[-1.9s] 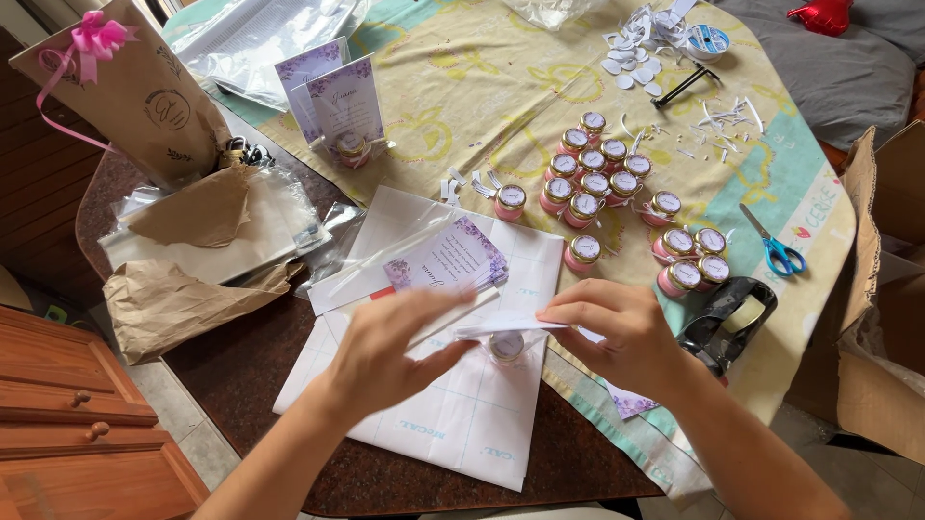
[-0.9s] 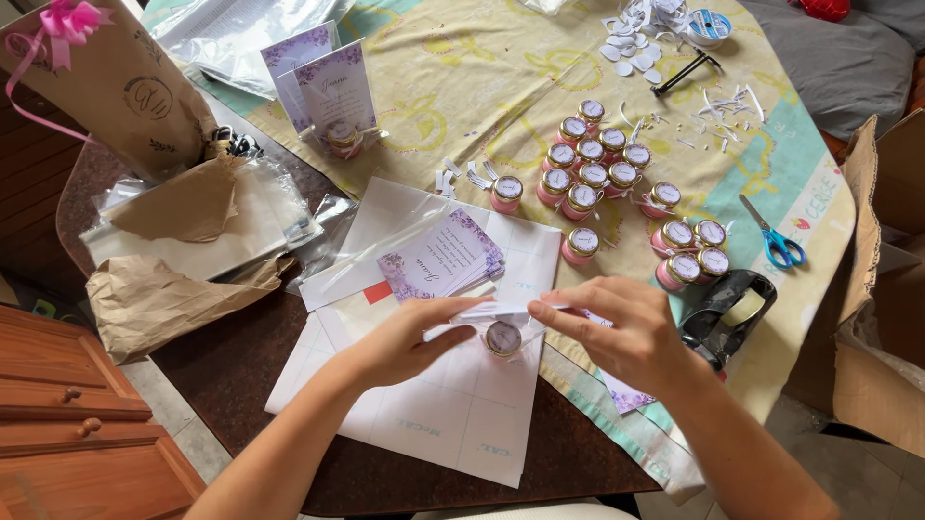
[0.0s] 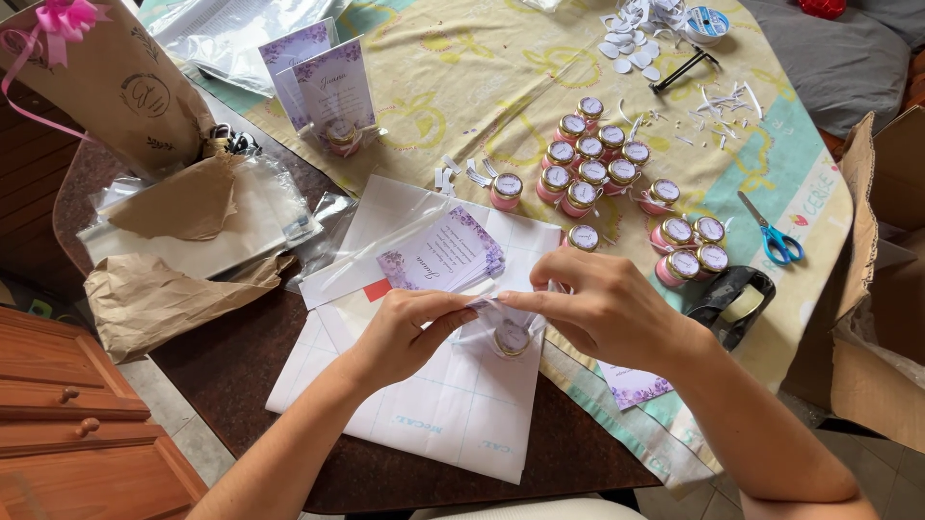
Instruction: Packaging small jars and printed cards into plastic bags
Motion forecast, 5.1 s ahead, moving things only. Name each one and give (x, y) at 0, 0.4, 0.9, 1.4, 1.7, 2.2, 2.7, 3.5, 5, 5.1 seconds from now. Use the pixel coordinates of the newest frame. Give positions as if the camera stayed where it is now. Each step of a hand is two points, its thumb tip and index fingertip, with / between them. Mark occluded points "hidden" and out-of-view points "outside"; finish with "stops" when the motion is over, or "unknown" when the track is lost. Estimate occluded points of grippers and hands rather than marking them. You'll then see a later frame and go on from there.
clear bag with jar and floral card: (503, 321) (500, 317) (492, 263) stops
piece of clear tape: hidden hidden hidden hidden hidden hidden (704, 382) (690, 382) (683, 395) (687, 402)
left hand: (468, 311)/(482, 308) (464, 300)/(478, 296) (468, 263)/(477, 262) (478, 172)/(480, 163) (653, 362)/(660, 360) (714, 340)/(704, 332) (697, 376)/(683, 376) (684, 380)/(663, 378) (676, 394)/(658, 395) (683, 398)/(669, 398)
right hand: (535, 296)/(511, 301) (555, 282)/(546, 286) (564, 289)/(570, 296) (641, 404)/(638, 394) (737, 378)/(746, 362) (706, 364)/(718, 354) (703, 361)/(717, 354) (703, 404)/(694, 395) (698, 360)/(715, 346) (704, 369)/(736, 361)

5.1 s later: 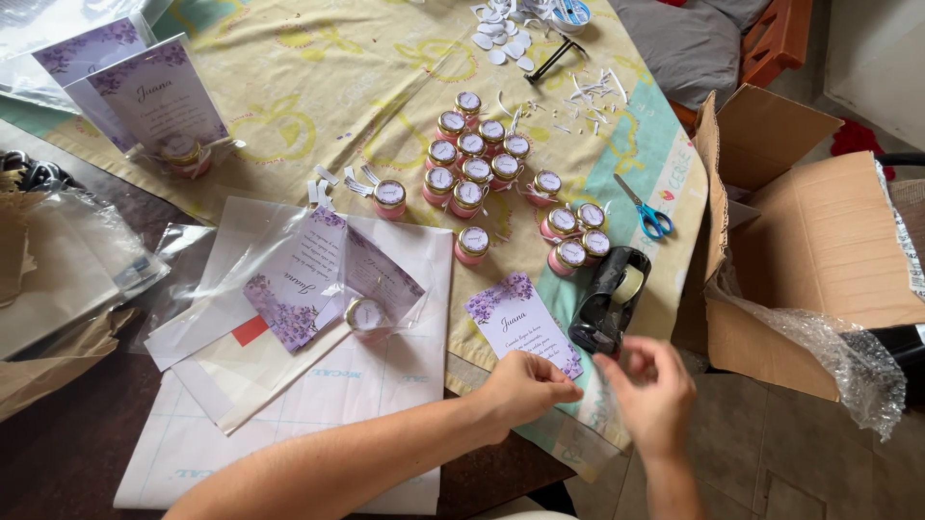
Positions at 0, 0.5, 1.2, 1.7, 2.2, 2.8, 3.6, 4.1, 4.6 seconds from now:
blue-handled scissors: (645, 209) (645, 209) (645, 209) (651, 227) (671, 443) (638, 422) (610, 395) (605, 430) (565, 413)
piece of clear tape: (587, 396) (587, 398) (583, 400) (577, 399) (581, 405) (581, 405) (547, 440) (534, 463) (526, 460)
left hand: (583, 392)/(570, 395) (585, 393)/(576, 399) (580, 392)/(564, 399) (575, 391)/(560, 397) (576, 396)/(561, 401) (577, 397)/(560, 404) (544, 430)/(527, 430) (513, 452)/(508, 454) (497, 435)/(505, 447)
right hand: (599, 359)/(625, 347) (569, 396)/(578, 357) (687, 270)/(686, 257) (655, 245)/(665, 235) (686, 468)/(694, 477) (645, 446)/(675, 439) (619, 408)/(632, 409) (556, 461)/(557, 447) (552, 479)/(547, 467)

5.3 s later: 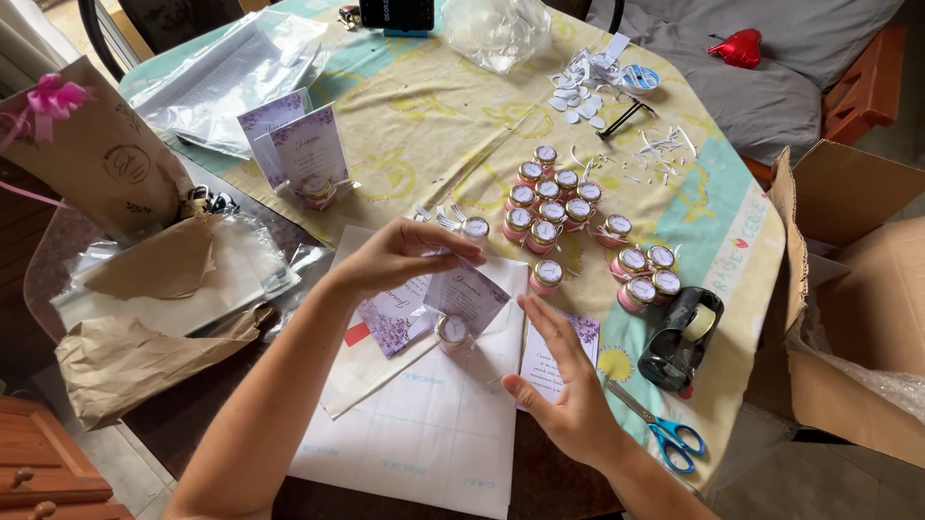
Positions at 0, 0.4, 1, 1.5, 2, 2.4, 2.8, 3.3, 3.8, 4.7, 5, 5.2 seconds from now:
clear bag with jar and floral card: (462, 303) (462, 303) (461, 302) (458, 304) (484, 336) (474, 346) (460, 345) (455, 344) (457, 344) (474, 345) (490, 339) (486, 342)
left hand: (455, 265)/(476, 254) (452, 261)/(474, 251) (446, 269)/(452, 259) (444, 270)/(451, 267) (478, 279)/(515, 271) (473, 353)/(466, 329) (452, 387)/(475, 310) (443, 387)/(465, 315) (447, 387)/(470, 317) (459, 291)/(488, 249) (480, 301)/(498, 288) (473, 308)/(477, 299)
right hand: (506, 378)/(524, 301) (500, 376)/(508, 300) (519, 354)/(521, 284) (512, 367)/(499, 307) (510, 466)/(504, 367) (478, 511)/(470, 403) (529, 362)/(530, 360) (469, 346)/(471, 348) (470, 349)/(470, 348) (455, 425)/(509, 356) (540, 346)/(540, 348) (526, 351)/(532, 291)

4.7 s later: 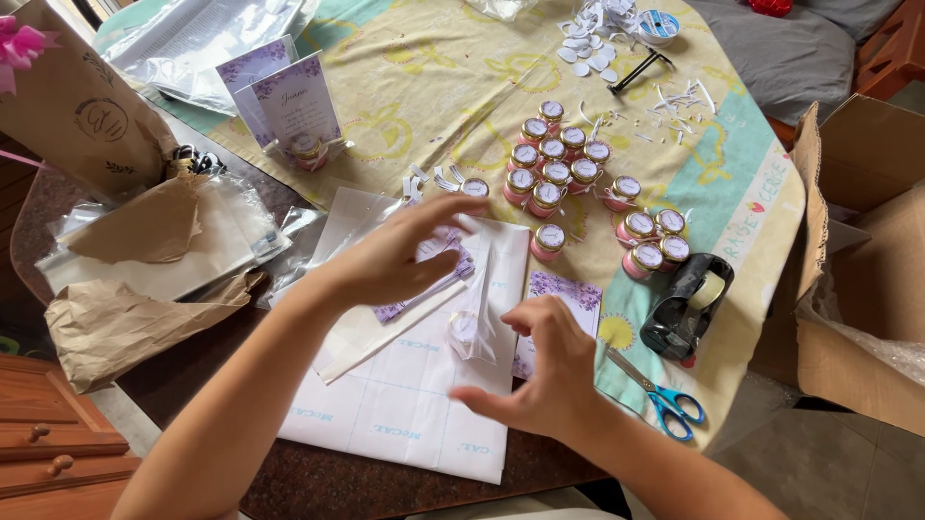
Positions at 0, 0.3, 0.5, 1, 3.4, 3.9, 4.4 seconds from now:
clear bag with jar and floral card: (473, 311) (490, 305) (485, 308) (468, 314) (334, 60) stops
clear plastic bag: hidden hidden hidden hidden (381, 263) (389, 269) (412, 280)
left hand: (458, 254)/(489, 208) (480, 265)/(499, 250) (473, 272)/(477, 263) (449, 273)/(459, 253) (386, 287)/(373, 249) (360, 270)/(370, 271) (383, 255)/(391, 253)
right hand: (452, 392)/(510, 323) (543, 313)/(543, 314) (528, 317)/(535, 254) (513, 288)/(502, 281) unknown

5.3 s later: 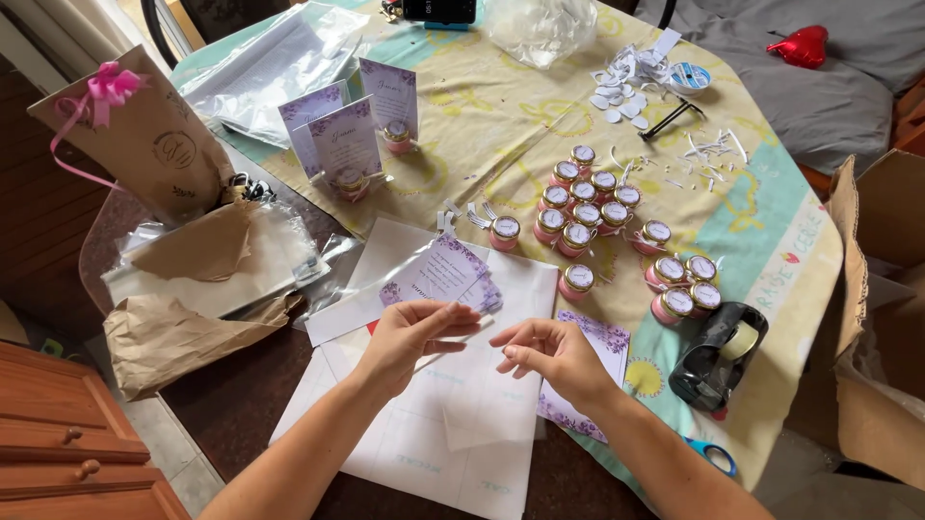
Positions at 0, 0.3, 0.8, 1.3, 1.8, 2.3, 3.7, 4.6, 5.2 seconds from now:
blue-handled scissors: (699, 449) (699, 449) (699, 449) (699, 449) (699, 449) (699, 449) (771, 456) (519, 335) (590, 296)
clear plastic bag: (481, 383) (480, 376) (487, 377) (488, 377) (490, 383) (492, 379) (500, 399) (474, 355) (453, 291)
left hand: (462, 304)/(471, 311) (481, 334)/(473, 331) (482, 338)/(474, 326) (484, 349)/(474, 330) (490, 373)/(488, 363) (487, 376)/(492, 353) (473, 360)/(474, 358) (496, 310)/(501, 314) (420, 281)/(410, 298)
right hand: (506, 352)/(503, 353) (520, 323)/(519, 305) (497, 358)/(502, 331) (497, 369)/(510, 337) (499, 369)/(492, 373) (500, 369)/(499, 366) (833, 486)/(842, 429) (516, 305)/(514, 307) (605, 259)/(595, 254)

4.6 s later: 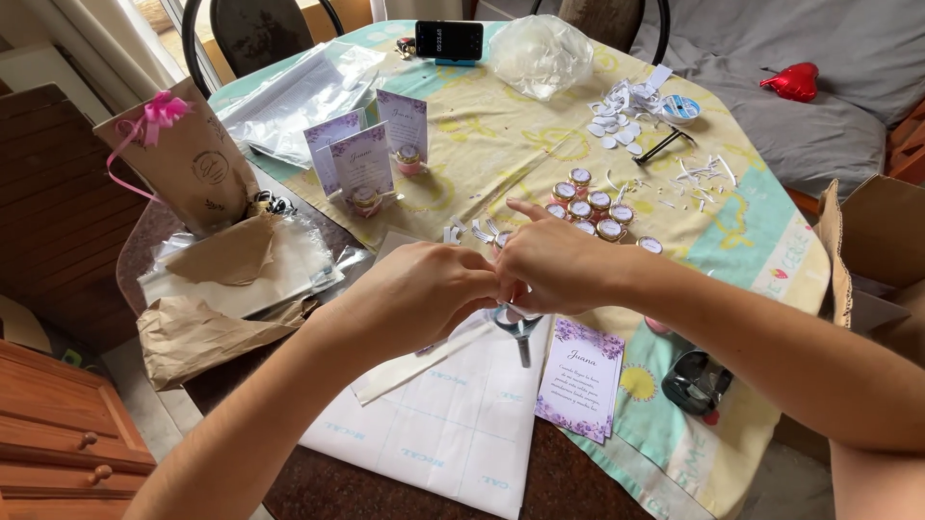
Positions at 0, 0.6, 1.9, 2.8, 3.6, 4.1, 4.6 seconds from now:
blue-handled scissors: (517, 325) (583, 297) (520, 358) stops
clear plastic bag: (477, 339) (459, 282) (456, 277) (460, 275) (460, 279) (467, 289) (468, 302)
small pink jar with gold lid: (571, 248) (571, 248) (585, 255) (478, 244) (475, 282) (473, 296) (474, 310)
left hand: (497, 300)/(501, 304) (430, 273)/(421, 288) (435, 268)/(428, 282) (456, 288)/(455, 297) (467, 266)/(471, 265) (472, 297)/(482, 288) (454, 299)/(453, 261)
right hand: (516, 304)/(514, 305) (598, 266)/(590, 262) (588, 267)/(600, 251) (473, 241)/(484, 227) (490, 280)/(476, 269) (478, 298)/(468, 278) (484, 313)/(469, 293)

